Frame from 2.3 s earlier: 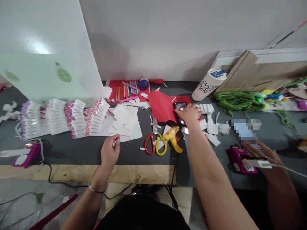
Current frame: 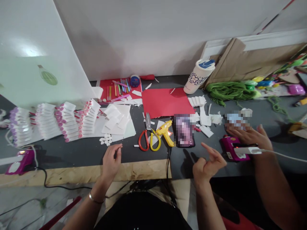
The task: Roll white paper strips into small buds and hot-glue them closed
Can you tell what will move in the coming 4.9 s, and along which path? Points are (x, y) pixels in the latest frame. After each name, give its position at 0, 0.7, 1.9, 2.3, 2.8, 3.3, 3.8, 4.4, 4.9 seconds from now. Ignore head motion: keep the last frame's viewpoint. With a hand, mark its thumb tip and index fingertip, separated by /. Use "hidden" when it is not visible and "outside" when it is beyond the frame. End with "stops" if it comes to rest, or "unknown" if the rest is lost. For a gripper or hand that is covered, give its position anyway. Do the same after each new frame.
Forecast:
left hand: (119, 150)/(122, 147) (132, 153)/(136, 152) (131, 153)/(135, 152) (148, 150)/(150, 146) (143, 149)/(146, 146) (135, 152)/(139, 148) (132, 152)/(136, 149) (145, 149)/(144, 141) (145, 149)/(143, 147)
right hand: (199, 159)/(207, 153) (197, 155)/(195, 145) (198, 157)/(202, 154) (173, 152)/(168, 147) (196, 155)/(193, 145) (198, 157)/(197, 147) (199, 158)/(198, 148) (156, 156)/(150, 154) (192, 149)/(196, 141)

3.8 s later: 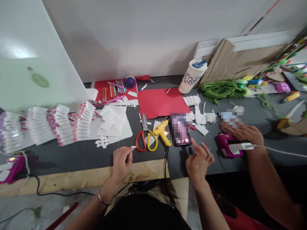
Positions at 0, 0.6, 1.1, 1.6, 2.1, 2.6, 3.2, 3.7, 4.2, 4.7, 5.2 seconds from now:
left hand: (129, 154)/(133, 151) (142, 150)/(140, 142) (142, 150)/(140, 149) stops
right hand: (195, 156)/(193, 146) (153, 156)/(147, 155) (188, 148)/(192, 140) (185, 150)/(192, 141) (185, 150)/(189, 140) (184, 150)/(187, 141) (184, 151)/(191, 140) (184, 151)/(191, 141) (193, 154)/(193, 145) stops

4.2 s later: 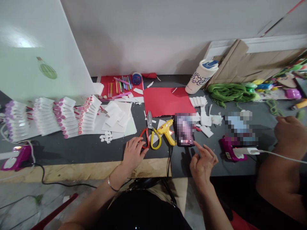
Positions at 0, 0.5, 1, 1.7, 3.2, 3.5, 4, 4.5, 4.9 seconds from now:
scissors with red and yellow handles: (150, 130) (150, 130) (150, 130) (150, 130) (150, 130) (150, 130) (149, 132) (145, 135) (165, 132)
long white paper strip: (162, 123) (162, 123) (162, 123) (162, 123) (162, 123) (162, 123) (162, 123) (162, 123) (155, 131)
left hand: (145, 148)/(145, 145) (145, 147)/(144, 145) (145, 147)/(144, 145) (145, 147)/(144, 145) (145, 148)/(145, 146) (142, 148)/(143, 146) (144, 149)/(144, 148) (140, 162)/(145, 159) (149, 140)/(148, 141)
right hand: (197, 155)/(198, 146) (197, 156)/(197, 146) (196, 155)/(195, 145) (198, 157)/(198, 148) (198, 157)/(197, 149) (199, 158)/(199, 151) (155, 155)/(149, 154) (141, 147)/(150, 140) (161, 146)/(167, 141)

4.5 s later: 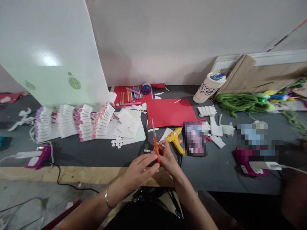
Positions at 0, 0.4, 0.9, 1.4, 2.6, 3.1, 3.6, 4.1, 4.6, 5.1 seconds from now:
scissors with red and yellow handles: (155, 141) (175, 139) (162, 123) (159, 125) stops
long white paper strip: (166, 135) (165, 137) (144, 148) (151, 167) (152, 159) (150, 157) stops
left hand: (152, 167)/(157, 164) (158, 146)/(157, 147) (140, 160)/(141, 152) (143, 178)/(145, 179) (139, 160)/(143, 158) (136, 157)/(138, 158) (138, 155)/(136, 158) stops
right hand: (152, 152)/(160, 146) (172, 152)/(178, 148) (160, 132)/(161, 131) (150, 150)/(149, 147) (162, 162)/(161, 164) (164, 159)/(162, 160) (167, 158)/(168, 161) (188, 158)/(189, 149) (200, 159)/(207, 150) (200, 160)/(204, 151)

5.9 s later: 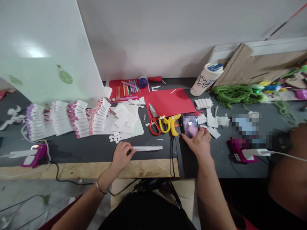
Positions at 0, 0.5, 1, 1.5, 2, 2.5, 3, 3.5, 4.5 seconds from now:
right hand: (182, 132)/(199, 127) (173, 139)/(182, 128) (157, 150)/(157, 152) (169, 149)/(170, 144) (184, 136)/(200, 132) (185, 138)/(201, 128) (203, 146)/(203, 141) (191, 145)/(201, 136) (191, 148)/(200, 137)

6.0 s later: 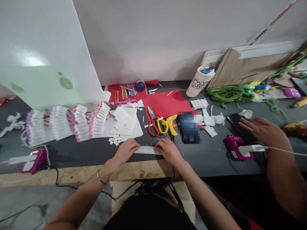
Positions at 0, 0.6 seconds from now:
right hand: (156, 147)/(156, 149) (161, 153)/(156, 152)

